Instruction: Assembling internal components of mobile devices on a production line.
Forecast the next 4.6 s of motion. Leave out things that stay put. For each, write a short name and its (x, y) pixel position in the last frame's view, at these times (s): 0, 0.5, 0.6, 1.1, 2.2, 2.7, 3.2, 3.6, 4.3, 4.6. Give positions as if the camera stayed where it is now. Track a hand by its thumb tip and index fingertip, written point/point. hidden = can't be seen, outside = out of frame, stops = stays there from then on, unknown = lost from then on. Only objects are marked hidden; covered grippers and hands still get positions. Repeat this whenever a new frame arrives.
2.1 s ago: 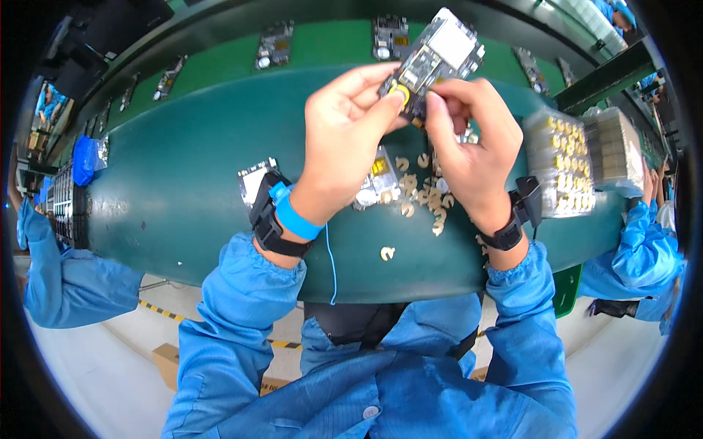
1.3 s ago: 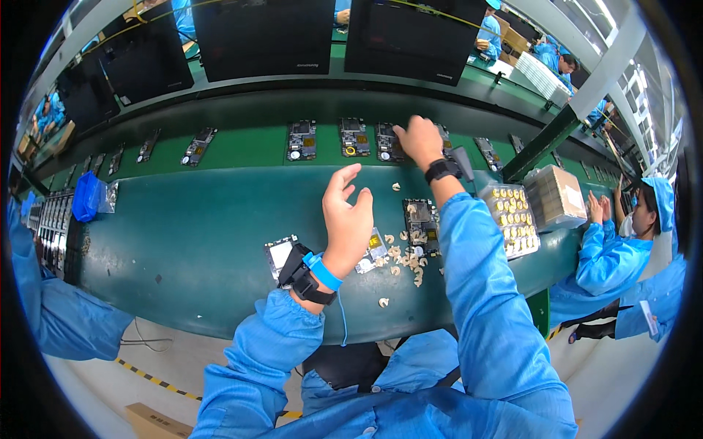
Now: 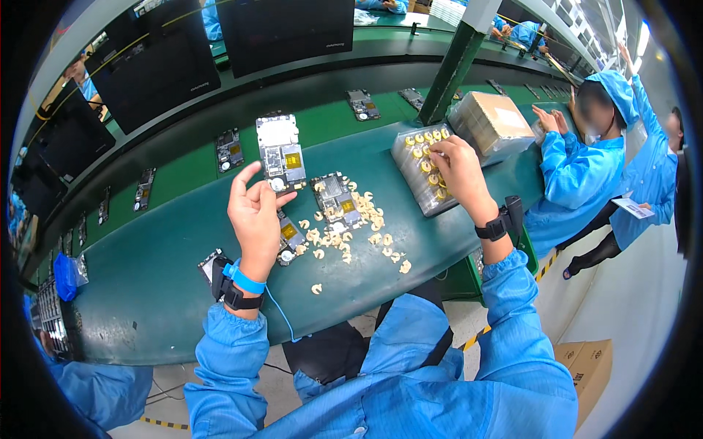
phone circuit board: (281, 153) (287, 163) (291, 164) (285, 149) (293, 154) (274, 159) (279, 161) (290, 158) stops
yellow-rimmed coin cell: hidden (439, 133) (410, 143) (287, 174) (295, 183) (276, 173) (268, 172) (284, 174) stops
left hand: (267, 181)/(267, 167) (280, 190)/(287, 189) (290, 192)/(291, 190) (296, 184)/(293, 178) (275, 191)/(278, 188) (286, 183)/(280, 177) (277, 182)/(279, 175) (288, 186)/(290, 179) stops
right hand: (436, 157)/(436, 151) (440, 137)/(440, 140) (417, 136)/(414, 146) (308, 174)/(305, 168) (300, 191)/(304, 187) (294, 180)/(298, 175) (308, 170)/(311, 170) (299, 182)/(298, 173) stops

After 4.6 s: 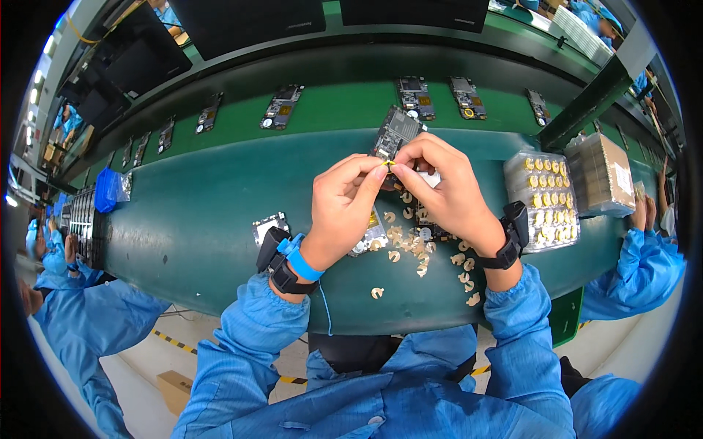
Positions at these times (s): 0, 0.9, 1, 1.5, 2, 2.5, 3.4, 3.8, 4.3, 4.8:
phone circuit board: (398, 138) (415, 140) (416, 140) (417, 139) (415, 139) (404, 135) (401, 89) (427, 94) stops
yellow-rimmed coin cell: (389, 164) (391, 171) (391, 171) (390, 168) (387, 166) (377, 165) (394, 109) (422, 108) stops
right hand: (399, 172)/(405, 164) (406, 170)/(412, 169) (406, 170)/(412, 169) (403, 171)/(410, 166) (399, 170)/(409, 168) (401, 170)/(395, 159) (410, 94)/(421, 109) (469, 125)/(473, 118) (547, 179)/(546, 175) (540, 231)/(543, 224)

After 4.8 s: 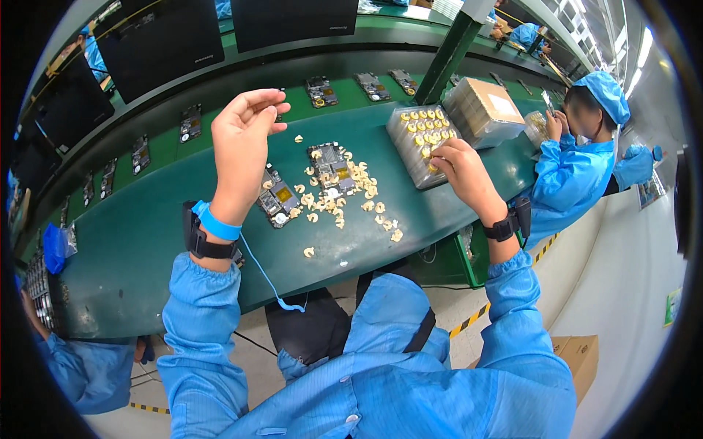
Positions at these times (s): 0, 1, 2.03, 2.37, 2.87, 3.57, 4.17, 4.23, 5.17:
yellow-rimmed coin cell: (433, 166) (284, 145) (292, 152) (291, 152) (286, 152) (290, 150) (290, 153) (289, 151) (338, 71)
left hand: (271, 107)/(278, 93) (282, 133)/(297, 143) (287, 151)/(289, 147) (284, 154)/(285, 147) (280, 152)/(284, 155) (283, 153)/(288, 150) (283, 157)/(285, 147) (285, 157)/(286, 147) (288, 161)/(283, 143)
right hand: (433, 165)/(435, 159) (297, 143)/(291, 136) (296, 155)/(297, 148) (291, 158)/(287, 149) (298, 152)/(294, 145) (298, 159)/(300, 155) (295, 150)/(293, 160) (296, 149)/(294, 157) (333, 91)/(345, 75)

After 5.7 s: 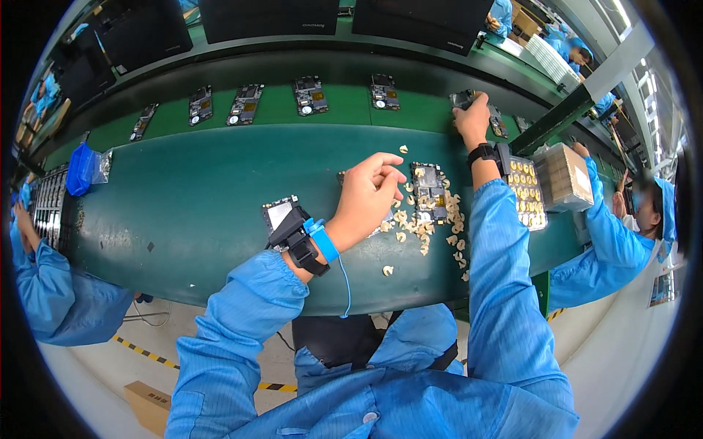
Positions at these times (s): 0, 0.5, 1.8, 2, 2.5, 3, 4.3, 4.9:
phone circuit board: (462, 102) (400, 121) (413, 145) (412, 148) (409, 148) (408, 151) (403, 156) (401, 157)
yellow-rimmed coin cell: (441, 103) (424, 117) (393, 151) stops
left hand: (395, 175)/(401, 162) (393, 160)/(396, 145) (397, 156)/(400, 138) (395, 155)/(401, 136) (388, 153)/(392, 136) unknown
right hand: (456, 107)/(476, 94) (399, 133)/(424, 113) (403, 155)/(405, 153) (405, 153)/(406, 148) (404, 151)/(405, 146) (404, 150)/(406, 145) (406, 157)/(412, 143) (405, 158)/(412, 142)

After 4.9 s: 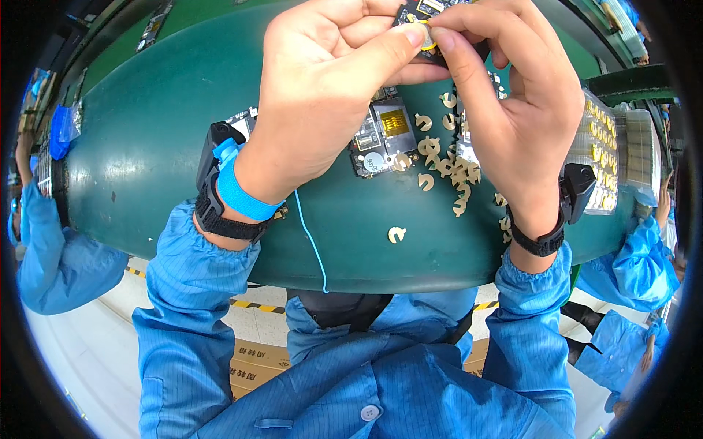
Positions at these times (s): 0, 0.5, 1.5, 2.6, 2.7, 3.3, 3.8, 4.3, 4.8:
phone circuit board: (442, 13) (441, 11) (441, 10) (450, 4) (453, 5) outside outside outside outside
yellow-rimmed coin cell: (425, 35) (426, 38) (418, 36) (413, 42) (418, 45) (440, 56) outside outside outside
left hand: (405, 30)/(426, 9) (410, 33)/(426, 8) (410, 34)/(423, 9) (404, 29)/(424, 8) (407, 32)/(427, 11) (415, 44)/(418, 20) (397, 46)/(405, 33) (393, 43)/(403, 33) (385, 32)/(389, 24)
right hand: (449, 50)/(466, 19) (447, 48)/(465, 16) (446, 40)/(480, 4) (441, 40)/(485, 7) (443, 37)/(487, 11) (482, 26)/(516, 13) outside outside outside/(415, 10)

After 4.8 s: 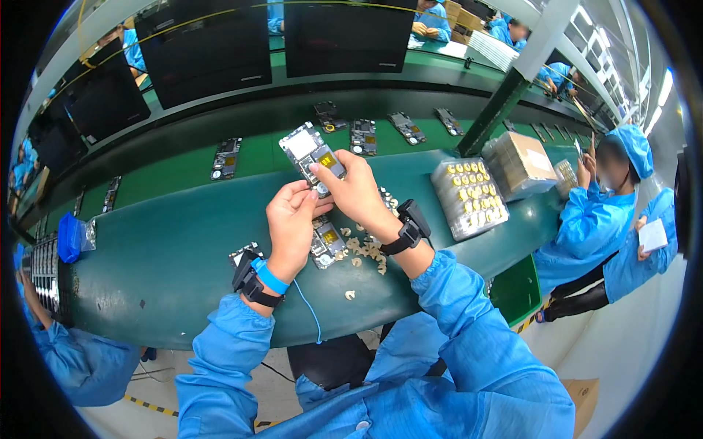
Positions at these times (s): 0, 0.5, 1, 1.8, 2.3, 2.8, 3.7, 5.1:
phone circuit board: (313, 158) (331, 163) (301, 165) (301, 252) (356, 278) (462, 264) (451, 247) (379, 273)
phone circuit board: (364, 137) (364, 137) (377, 129) (415, 211) (421, 216) stops
yellow-rimmed coin cell: hidden hidden hidden hidden (468, 195) (459, 277) (427, 290) (351, 285)
left hand: (315, 188)/(316, 181) (317, 188)/(318, 178) (303, 185)/(299, 176) (266, 260)/(260, 241) (318, 314)/(304, 284) (433, 281)/(431, 292) (426, 282)/(423, 282) (347, 288)/(353, 287)
right hand: (315, 165)/(328, 168) (335, 178)/(335, 188) (369, 136)/(388, 120) (425, 222)/(426, 201) (474, 200)/(474, 194) (465, 279)/(468, 269) (434, 293)/(434, 285) (405, 250)/(412, 248)

